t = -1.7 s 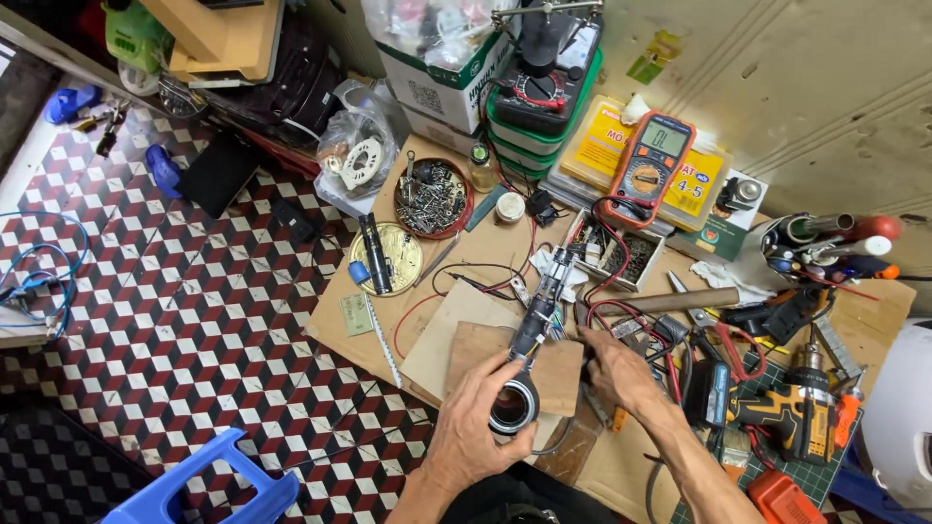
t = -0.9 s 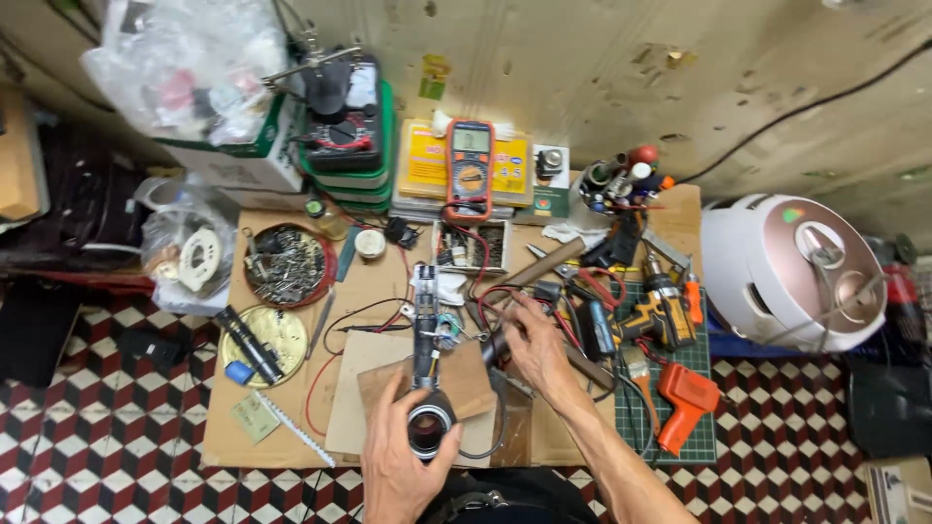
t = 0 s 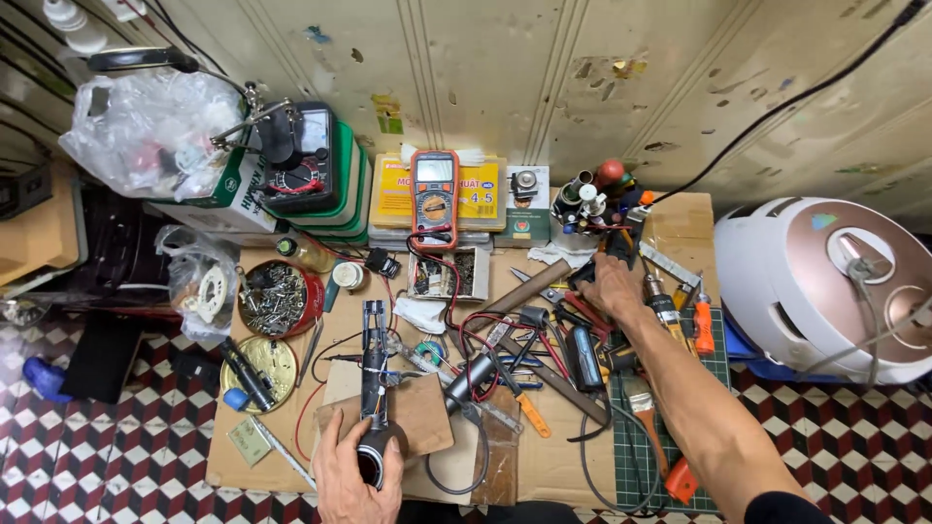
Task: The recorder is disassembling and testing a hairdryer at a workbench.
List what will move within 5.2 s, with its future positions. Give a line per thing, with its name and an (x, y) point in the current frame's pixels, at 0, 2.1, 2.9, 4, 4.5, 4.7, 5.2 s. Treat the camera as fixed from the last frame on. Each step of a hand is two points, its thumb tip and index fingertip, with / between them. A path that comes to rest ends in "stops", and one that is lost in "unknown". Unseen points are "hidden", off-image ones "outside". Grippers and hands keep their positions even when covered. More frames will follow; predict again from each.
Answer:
gray and magenta hairdryer: (374, 415) (367, 381) (318, 483) (362, 492) (371, 494) (364, 494) (365, 481)
black headlamp with gold rim: hidden (426, 423) outside outside outside outside outside
left hand: (394, 442)/(362, 419) (433, 442)/(398, 404) outside/(309, 484) outside/(349, 501) outside/(360, 500) outside/(351, 502) outside/(350, 491)
right hand: (576, 285)/(597, 261) (418, 434)/(441, 396) outside outside outside outside outside

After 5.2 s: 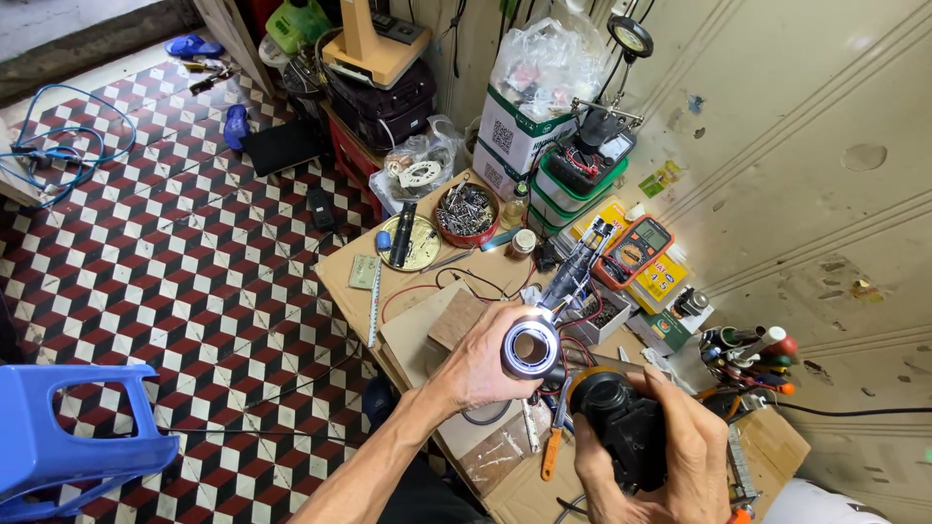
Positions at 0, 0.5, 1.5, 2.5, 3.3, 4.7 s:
black headlamp with gold rim: (622, 419) (622, 416) (612, 414) (599, 417) (600, 421) (610, 424)
right hand: (585, 415)/(657, 371) (582, 413)/(652, 367) (578, 416)/(643, 366) (563, 416)/(624, 365) (569, 421)/(624, 366) (579, 416)/(638, 367)

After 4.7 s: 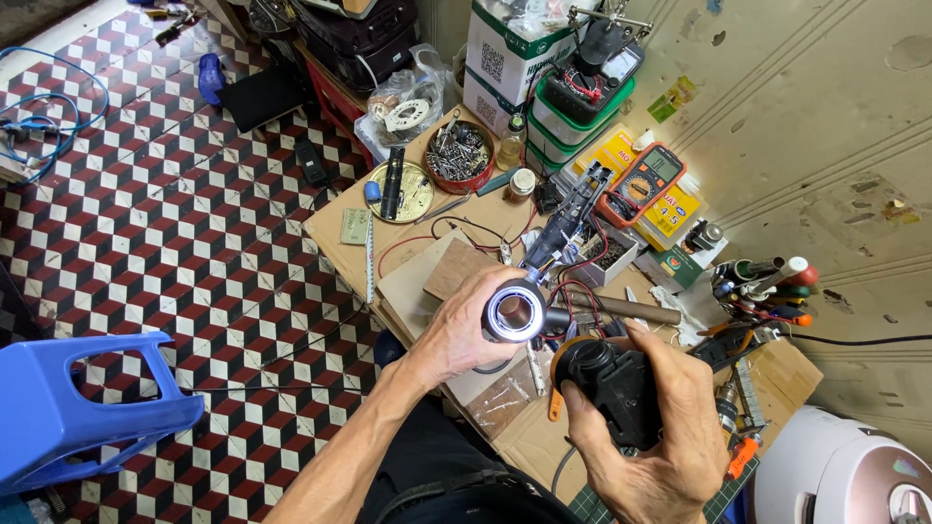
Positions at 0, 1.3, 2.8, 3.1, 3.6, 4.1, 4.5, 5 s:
gray and magenta hairdryer: (536, 272) (533, 275) (528, 278) (529, 276) (513, 270) (524, 280) (523, 285) (515, 302)
black headlamp with gold rim: (609, 387) (603, 381) (596, 381) (597, 380) (622, 376) (621, 359) (610, 358) (619, 350)
left hand: (521, 342)/(521, 273) (519, 348)/(517, 276) (523, 352)/(519, 278) (522, 354)/(519, 278) (482, 325)/(520, 295) (491, 341)/(528, 306) (520, 301)/(466, 261) (507, 313)/(481, 288)
right hand: (576, 379)/(640, 326) (567, 383)/(622, 329) (561, 387)/(612, 334) (562, 387)/(613, 332) (592, 382)/(647, 334) (598, 368)/(642, 337) (585, 367)/(625, 335) (597, 360)/(639, 331)

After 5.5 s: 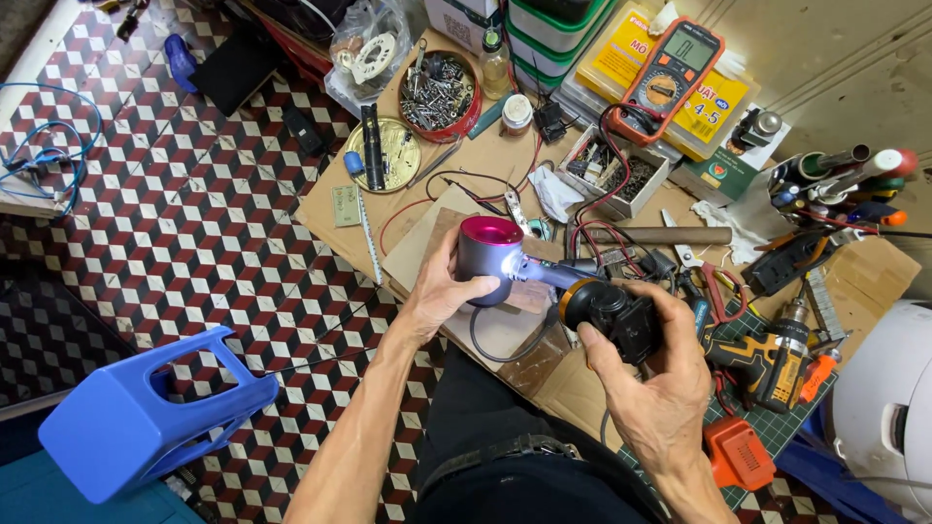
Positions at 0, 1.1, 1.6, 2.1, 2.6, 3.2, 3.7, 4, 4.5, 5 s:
gray and magenta hairdryer: (517, 266) (518, 277) (542, 210) (580, 241) (592, 272) (676, 163) (511, 193) (500, 191) (477, 196) (446, 252)
black headlamp with gold rim: (612, 317) (598, 314) (559, 295) (602, 296) (628, 377) (660, 382) (629, 285) (569, 270) (558, 319) (579, 304)
left hand: (494, 286)/(475, 225) (489, 302)/(480, 226) (514, 230)/(505, 176) (566, 244)/(551, 167) (558, 298)/(618, 248) (674, 127)/(700, 87) (481, 155)/(512, 148) (465, 166)/(486, 163) (435, 171)/(447, 171) (413, 260)/(402, 207)
right hand: (585, 334)/(627, 288) (570, 331)/(614, 284) (542, 302)/(568, 275) (593, 296)/(606, 284) (630, 378)/(640, 381) (660, 388)/(677, 383) (670, 276)/(623, 256) (596, 243)/(563, 230) (603, 303)/(566, 272) (604, 279)/(587, 285)

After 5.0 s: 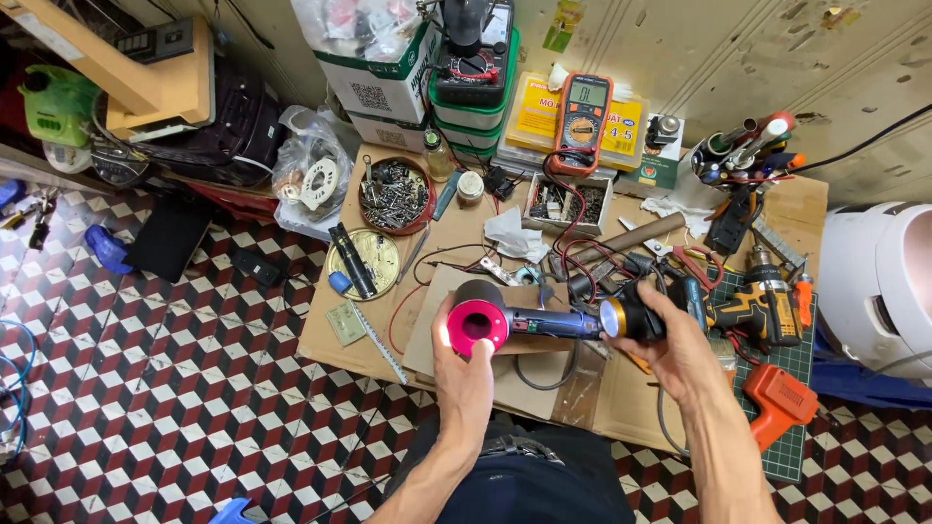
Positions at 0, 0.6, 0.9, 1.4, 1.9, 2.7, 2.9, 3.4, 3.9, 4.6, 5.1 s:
gray and magenta hairdryer: (510, 320) (521, 294) (524, 290) (521, 291) (521, 291) (518, 288) (511, 290) (509, 292) (515, 283) (568, 313) (567, 329)
black headlamp with gold rim: (632, 316) (669, 283) (595, 314) (535, 333) (545, 330) (639, 294) (670, 281) (662, 233) (645, 210) stops
left hand: (486, 340)/(450, 296) (513, 327)/(468, 278) (526, 337)/(479, 276) (515, 336)/(475, 282) (519, 341)/(480, 283) (510, 340)/(468, 278) (506, 340)/(464, 277) (509, 346)/(463, 278) (513, 320)/(471, 277) (530, 330)/(522, 291) (523, 342)/(526, 309)
right hand: (647, 287)/(628, 296) (701, 263)/(683, 266) (599, 315)/(618, 296) (515, 347)/(547, 306) (530, 340)/(559, 302) (673, 288)/(658, 282) (708, 276)/(689, 268) (669, 226)/(670, 224) (658, 220)/(677, 200) (548, 357)/(555, 314) (557, 377)/(569, 322)

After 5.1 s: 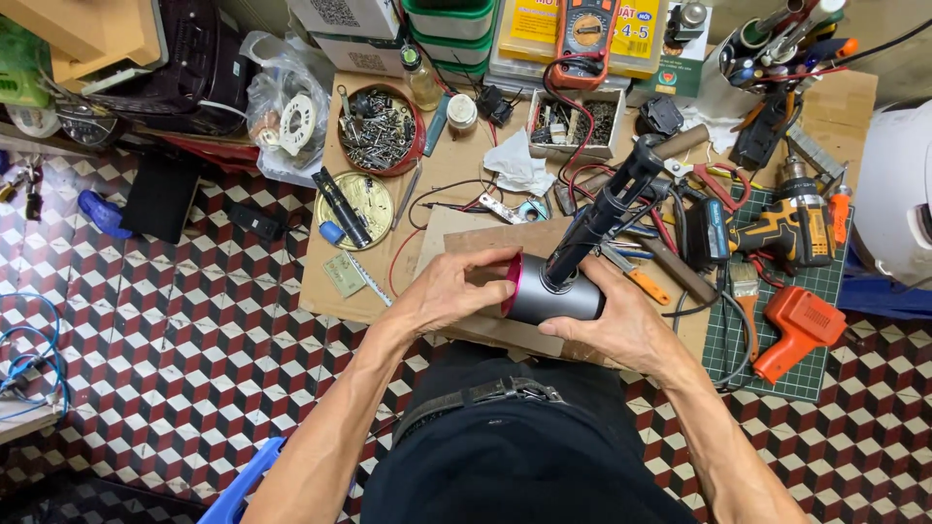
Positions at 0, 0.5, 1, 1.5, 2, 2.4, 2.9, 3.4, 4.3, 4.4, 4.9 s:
gray and magenta hairdryer: (558, 274) (557, 282) (550, 277) (546, 275) (541, 273) (543, 272) (548, 270) (573, 280) (589, 301) (588, 302) (585, 309)
left hand: (507, 291)/(514, 253) (510, 300)/(522, 260) (507, 288)/(517, 245) (504, 280)/(513, 241) (502, 276)/(507, 244) (505, 274)/(511, 240) (506, 271)/(511, 237) (534, 338)/(508, 241) (539, 373)/(494, 291) (541, 375)/(493, 293) (537, 373)/(495, 314)
right hand: (545, 328)/(561, 265) (545, 339)/(563, 277) (540, 325)/(554, 265) (535, 316)/(548, 247) (534, 313)/(544, 245) (534, 313)/(544, 246) (531, 316)/(549, 249) (553, 334)/(558, 263) (555, 363)/(553, 268) (553, 360)/(547, 267) (559, 352)/(548, 273)

